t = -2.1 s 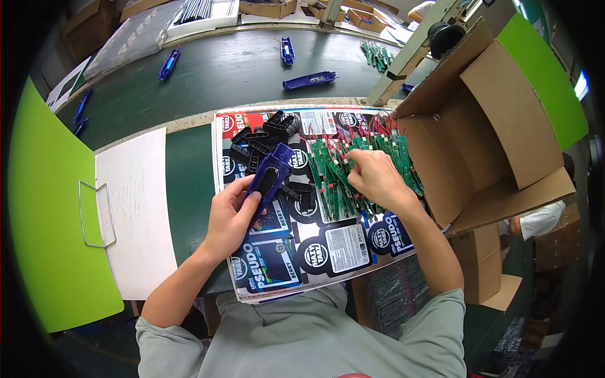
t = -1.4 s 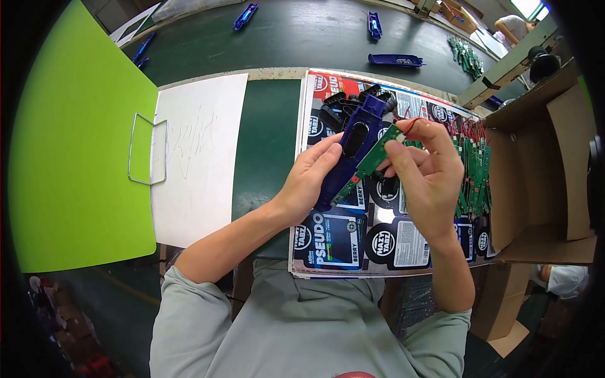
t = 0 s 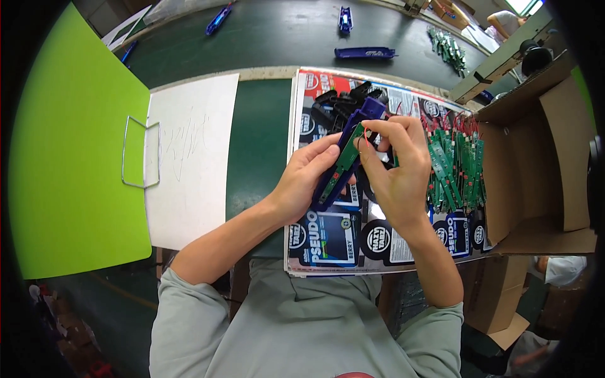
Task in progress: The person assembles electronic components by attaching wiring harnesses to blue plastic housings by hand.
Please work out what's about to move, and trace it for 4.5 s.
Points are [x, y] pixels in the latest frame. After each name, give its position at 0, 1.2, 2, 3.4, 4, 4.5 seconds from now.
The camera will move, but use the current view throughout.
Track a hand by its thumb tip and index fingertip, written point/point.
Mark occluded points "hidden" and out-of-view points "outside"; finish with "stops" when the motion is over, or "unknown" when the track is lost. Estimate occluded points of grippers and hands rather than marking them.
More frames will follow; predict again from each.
blue plastic housing: [346, 154] [282, 23] [255, 3] stops
green circuit board with wires: [344, 161] [280, 25] [255, 5] stops
blue plastic housing: [365, 53] [365, 53] [353, 33] [362, 7] outside hidden
black plastic insert: hidden hidden hidden [343, 47] [326, 39] hidden
bunch of green circuit boards: [447, 50] [447, 50] [447, 50] [447, 50] [406, 31] [408, 36]
left hand: [334, 145]/[353, 139] [264, 41]/[268, 37] [335, 64]/[330, 51] [340, 51]/[343, 54] [325, 41]/[328, 46] unknown
right hand: [361, 143]/[367, 127] [433, 163]/[438, 157] [364, 99]/[360, 96] [393, 30]/[407, 32] [390, 38]/[426, 34] [401, 47]/[424, 39]

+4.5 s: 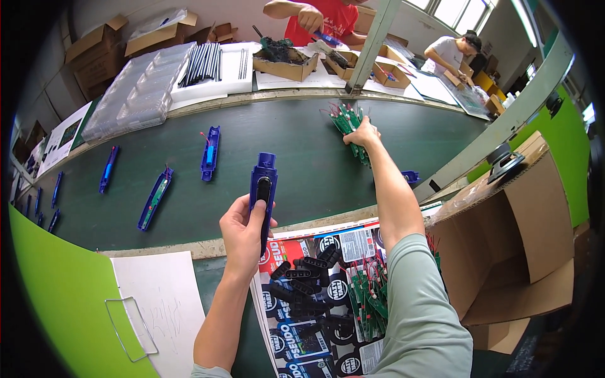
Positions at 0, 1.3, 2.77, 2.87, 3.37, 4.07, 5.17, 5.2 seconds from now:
blue plastic housing: hidden [312, 213] [276, 296] [278, 297] [283, 304] [291, 306] [291, 313] [292, 313]
black plastic insert: hidden [319, 212] [276, 293] [278, 293] [283, 299] [293, 299] stops
bunch of green circuit boards: [352, 129] [418, 262] [403, 281] stops
green circuit board with wires: hidden hidden hidden hidden [404, 269] [326, 323] [294, 337] [294, 337]
right hand: [345, 142]/[368, 120] [412, 298]/[440, 252] [397, 257]/[408, 244] [395, 249]/[406, 237] [409, 253]/[409, 241] [338, 292]/[333, 277] [308, 309]/[305, 298] [308, 308]/[304, 297]

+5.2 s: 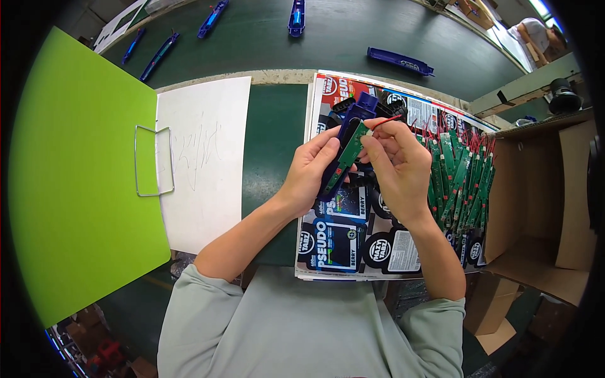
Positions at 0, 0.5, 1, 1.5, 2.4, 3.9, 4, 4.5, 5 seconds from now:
blue plastic housing: [346, 145] [345, 148] [362, 153] [333, 118] [425, 47] [447, 48] stops
green circuit board with wires: [347, 157] [346, 160] [358, 145] [326, 111] [422, 44] stops
blue plastic housing: [401, 61] [401, 61] [401, 61] [401, 61] [401, 61] [426, 100] [430, 104] [449, 130] [446, 137]
black plastic insert: hidden hidden hidden hidden hidden [402, 102] [402, 107] [413, 120] [409, 127]
left hand: [336, 138]/[350, 130] [337, 138]/[355, 131] [349, 158]/[355, 133] [320, 121]/[328, 104] [418, 45]/[417, 40] [379, 110]/[385, 98] [386, 118]/[391, 105] [396, 128]/[396, 119] [402, 133]/[403, 125]
right hand: [367, 139]/[367, 125] [366, 139]/[366, 125] [366, 139]/[383, 119] [380, 144]/[395, 124] [358, 213]/[363, 201] [416, 99]/[420, 92] [416, 102]/[421, 97] [427, 123]/[453, 107] [464, 161]/[472, 155]

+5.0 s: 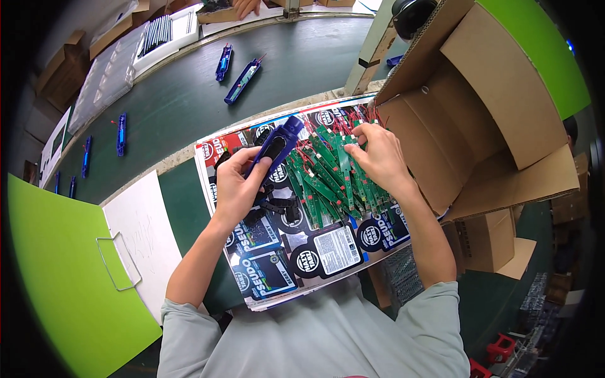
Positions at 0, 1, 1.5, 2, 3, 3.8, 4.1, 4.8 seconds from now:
blue plastic housing: [275, 148] [296, 162] [290, 163] [295, 164] [260, 99] [304, 69] [279, 65] [279, 65]
black plastic insert: [274, 149] [302, 154] [297, 151] [300, 149] hidden hidden hidden hidden
green circuit board with wires: hidden [310, 172] [288, 179] [288, 177] [260, 94] [306, 65] [281, 64] [281, 64]
clear plastic tray: [405, 282] [405, 282] [405, 282] [405, 282] [405, 282] [405, 282] [405, 282] [416, 252]
left hand: [268, 159]/[270, 151] [299, 164]/[305, 156] [282, 156]/[299, 149] [287, 155]/[303, 150] [260, 105]/[266, 97] [298, 66]/[295, 62] [277, 56]/[271, 49] [191, 191]/[196, 174]
right hand: [349, 144]/[357, 134] [335, 149]/[333, 123] [311, 161]/[311, 143] [309, 159]/[308, 142] [302, 176]/[305, 163] [383, 254]/[386, 250] [397, 255]/[402, 251] [398, 277]/[402, 281]

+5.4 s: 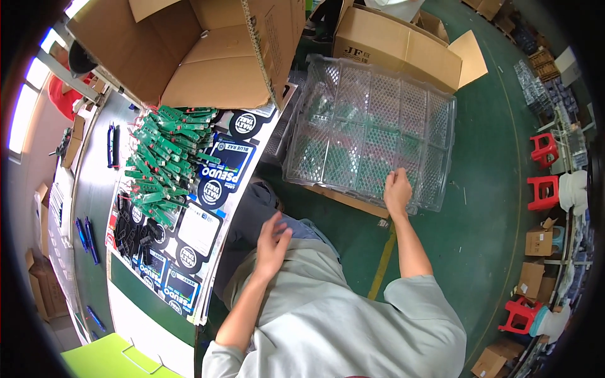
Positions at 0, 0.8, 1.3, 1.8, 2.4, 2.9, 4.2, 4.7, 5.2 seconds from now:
clear plastic tray: [371, 134] [381, 165] [303, 148] [285, 120] [269, 111] [271, 92] [263, 105] [264, 102] [262, 110]
left hand: [289, 231]/[279, 212] [300, 201]/[304, 197] [271, 210]/[276, 202] [252, 192]/[249, 180] [242, 169]/[244, 170] [247, 171]/[241, 171] [252, 179]/[249, 176] stops
right hand: [392, 173]/[395, 177] [426, 200]/[432, 202] [327, 94]/[332, 93] [300, 86]/[296, 86] [285, 99]/[284, 101] [290, 80]/[288, 83] [273, 104]/[273, 105] [275, 95]/[274, 97] [278, 105]/[279, 107]

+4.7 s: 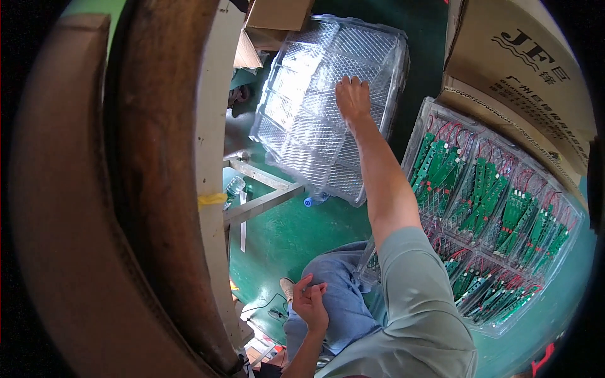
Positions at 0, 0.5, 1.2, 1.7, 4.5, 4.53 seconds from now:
left hand: [314, 286]/[310, 278] [314, 286]/[310, 278] [315, 287]/[309, 279] [317, 288]/[311, 280] [190, 362]/[175, 349] [190, 363]/[175, 350]
right hand: [342, 91]/[342, 91] [353, 102]/[356, 103] [348, 115]/[351, 98] [343, 116]/[345, 103] [166, 362]/[161, 360] [167, 363]/[162, 361]

